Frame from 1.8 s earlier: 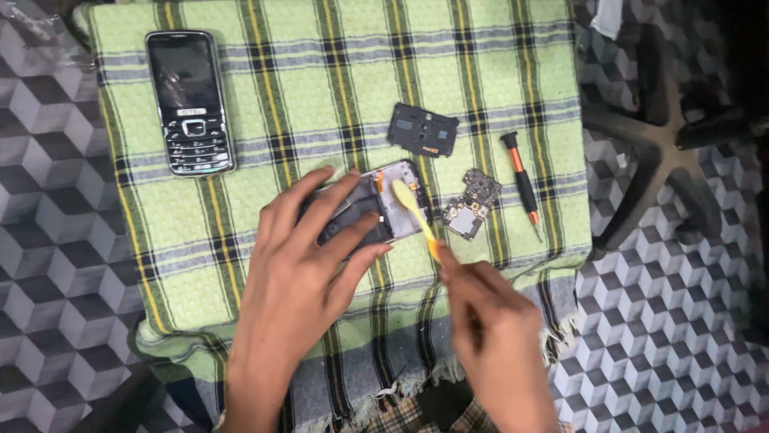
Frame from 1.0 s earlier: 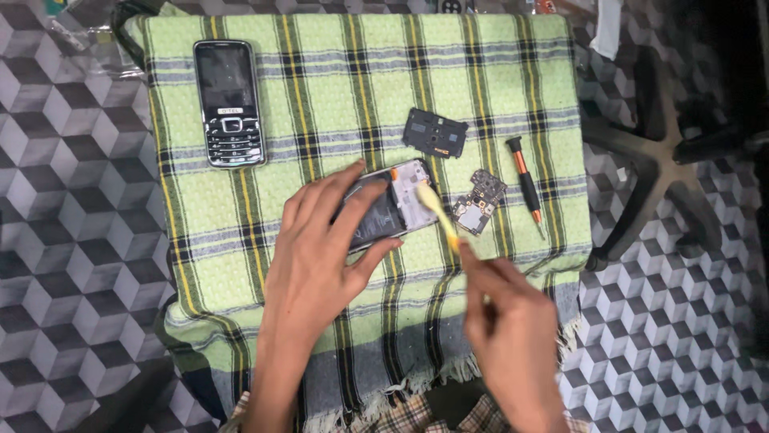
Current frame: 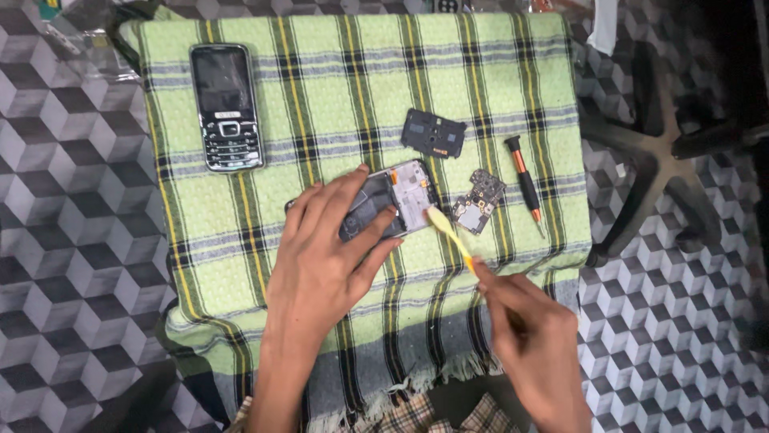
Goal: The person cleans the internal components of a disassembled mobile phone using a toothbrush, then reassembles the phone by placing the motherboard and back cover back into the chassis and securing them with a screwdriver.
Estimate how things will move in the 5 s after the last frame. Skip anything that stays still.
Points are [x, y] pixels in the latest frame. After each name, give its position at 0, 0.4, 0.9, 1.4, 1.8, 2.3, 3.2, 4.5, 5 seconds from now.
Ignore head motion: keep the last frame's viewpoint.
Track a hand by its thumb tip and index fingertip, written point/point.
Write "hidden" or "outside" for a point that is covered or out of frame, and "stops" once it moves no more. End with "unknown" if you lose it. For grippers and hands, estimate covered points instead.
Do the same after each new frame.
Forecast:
yellow and orange toothbrush: [469, 261] [464, 265] [465, 263] [463, 261] [462, 260] [444, 259] [461, 260] [441, 219] [434, 248]
left hand: [396, 247]/[388, 215] [395, 246]/[396, 210] [397, 242]/[382, 197] [397, 240]/[393, 208] [393, 238]/[398, 207] [391, 235]/[400, 189] [393, 236]/[397, 198] [395, 238]/[371, 169] [397, 239]/[364, 161]
right hand: [492, 296]/[480, 259] [486, 304]/[473, 262] [486, 298]/[474, 258] [484, 297]/[474, 255] [483, 298]/[472, 253] [463, 292]/[455, 250] [479, 289]/[473, 250] [461, 249]/[446, 215] [456, 293]/[444, 249]

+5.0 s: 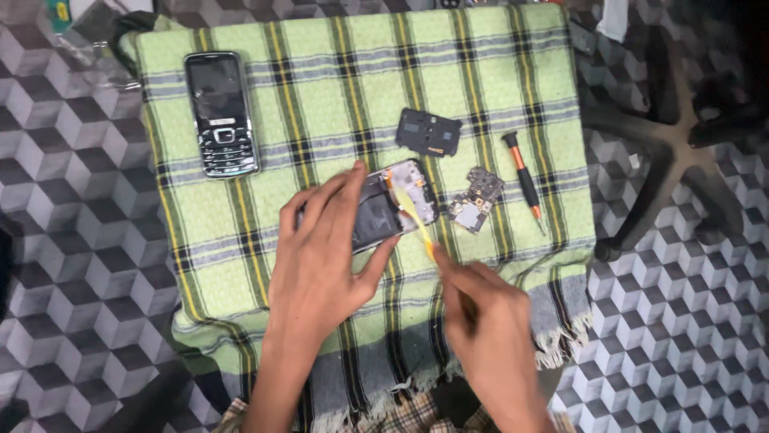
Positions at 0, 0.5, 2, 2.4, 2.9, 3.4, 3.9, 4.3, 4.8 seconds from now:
yellow and orange toothbrush: [431, 248] [422, 233] [462, 257] [453, 235] [424, 248] [452, 252] [465, 255] [459, 272] [539, 149]
right hand: [454, 293]/[441, 248] [440, 266]/[431, 238] [477, 297]/[461, 254] [474, 282]/[458, 244] [445, 294]/[432, 249] [473, 292]/[455, 252] [484, 291]/[468, 252] [480, 293]/[466, 260] [540, 177]/[556, 148]

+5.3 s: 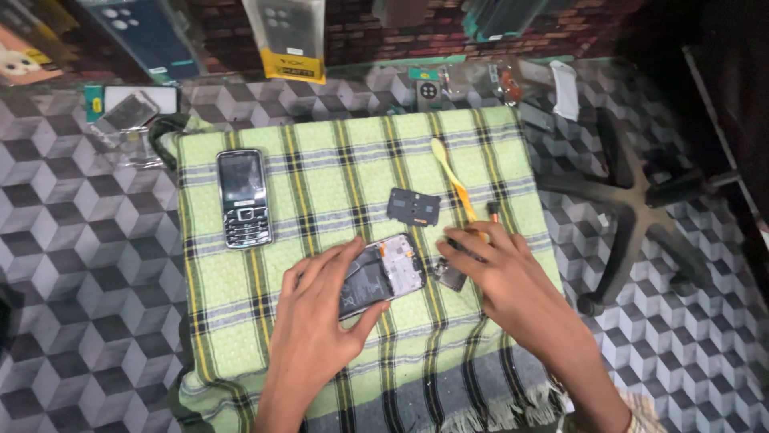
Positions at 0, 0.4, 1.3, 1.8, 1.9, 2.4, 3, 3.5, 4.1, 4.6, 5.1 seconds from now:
phone motherboard: [452, 269] [439, 274] [399, 264] [395, 264] [394, 262] [393, 261] [393, 262] stops
left hand: [384, 308]/[357, 242] [382, 310]/[354, 244] [386, 317]/[376, 286] [384, 308]/[377, 280] [383, 308]/[376, 280] [383, 306]/[377, 278] [384, 307]/[382, 272] [358, 291]/[362, 264] [358, 272]/[365, 248] [355, 291]/[376, 250] [363, 287]/[373, 252]
right hand: [490, 283]/[445, 249] [451, 282]/[446, 266] [402, 293]/[411, 262] [406, 296]/[404, 268] [405, 295]/[403, 267] [396, 301]/[391, 276] [403, 312]/[392, 282] [420, 277]/[417, 260] [420, 282]/[416, 263] stops

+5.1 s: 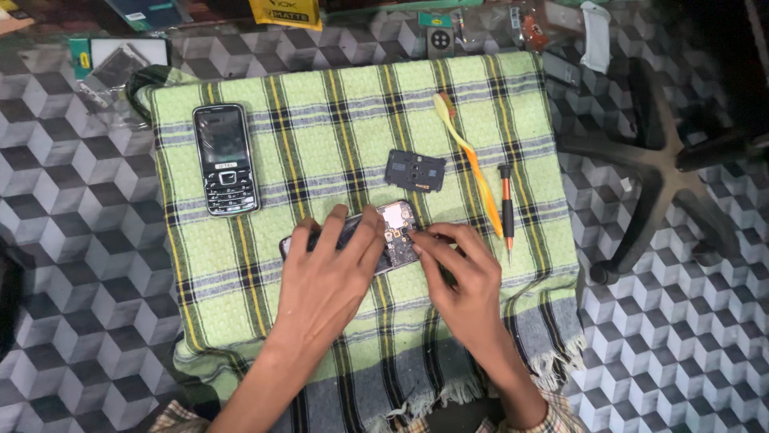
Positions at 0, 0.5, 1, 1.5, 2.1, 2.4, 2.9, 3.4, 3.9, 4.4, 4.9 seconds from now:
left hand: [361, 254]/[373, 218] [364, 263]/[360, 234] [354, 236]/[379, 203] [370, 223]/[372, 207] [356, 225]/[372, 205] [351, 241]/[375, 209] [356, 237]/[367, 212] [353, 240]/[357, 228] [364, 234]/[370, 218] [360, 219]/[373, 216] [363, 196]/[376, 202]
right hand: [420, 247]/[414, 231] [416, 247]/[410, 232] [420, 241]/[416, 225] [422, 241]/[418, 226] [422, 240]/[418, 225] [421, 239]/[417, 224] [420, 239]/[414, 223] [420, 239]/[414, 224] [433, 265]/[417, 233] [433, 271]/[416, 237] [418, 268]/[412, 242]

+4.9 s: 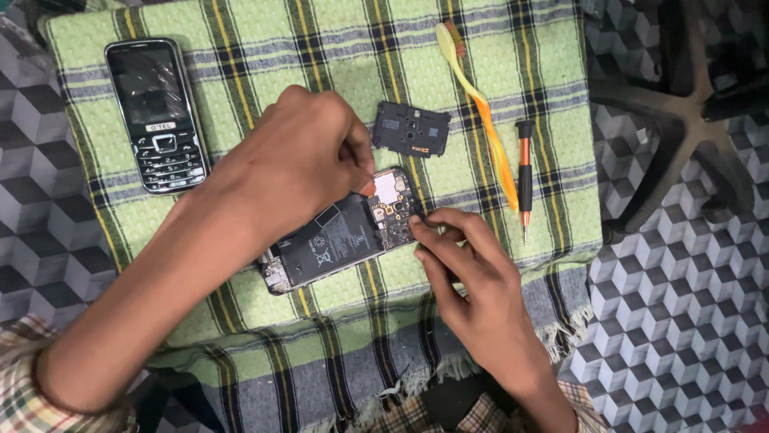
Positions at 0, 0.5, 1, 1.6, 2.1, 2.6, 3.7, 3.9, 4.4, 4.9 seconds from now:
black plastic motherboard cover: [411, 130] [411, 130] [411, 130] [411, 130] [411, 130] [411, 130] [416, 196] [415, 199] [389, 204] [390, 206]
left hand: [347, 167]/[364, 174] [335, 159]/[356, 162] [345, 168]/[355, 170] [317, 173]/[347, 188] [351, 204]/[366, 183] [363, 226]/[349, 178] [406, 266]/[396, 193] [407, 269]/[401, 198] [399, 253]/[390, 186] [385, 244]/[387, 167]
right hand: [419, 256]/[411, 225] [418, 247]/[410, 215] [419, 247]/[411, 213] [419, 245]/[409, 212] [418, 243]/[410, 210] [428, 226]/[423, 202] [427, 214]/[440, 174] [430, 204]/[439, 176] [416, 218]/[420, 205] [406, 234]/[415, 210]

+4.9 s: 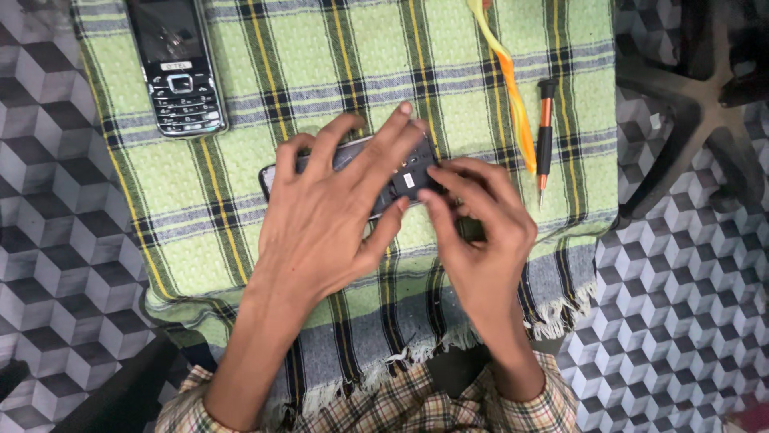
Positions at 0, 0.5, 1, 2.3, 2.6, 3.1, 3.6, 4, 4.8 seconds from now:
black plastic motherboard cover: [408, 165] [409, 160] [413, 159] [337, 115] [402, 164] [413, 161] [406, 158] [405, 158] [411, 181]
left hand: [403, 201]/[411, 118] [408, 211]/[396, 149] [411, 216]/[400, 136] [367, 159]/[298, 93] [408, 205]/[379, 125] [406, 209]/[404, 146] [417, 196]/[398, 147] [416, 191]/[400, 148] [412, 207]/[412, 156]
right hand: [425, 192]/[436, 166] [422, 198]/[437, 173] [422, 196]/[442, 158] [446, 184]/[417, 155] [447, 180]/[439, 150] [450, 178]/[448, 157] [451, 200]/[424, 162] [460, 197]/[436, 158] [438, 186]/[436, 137]

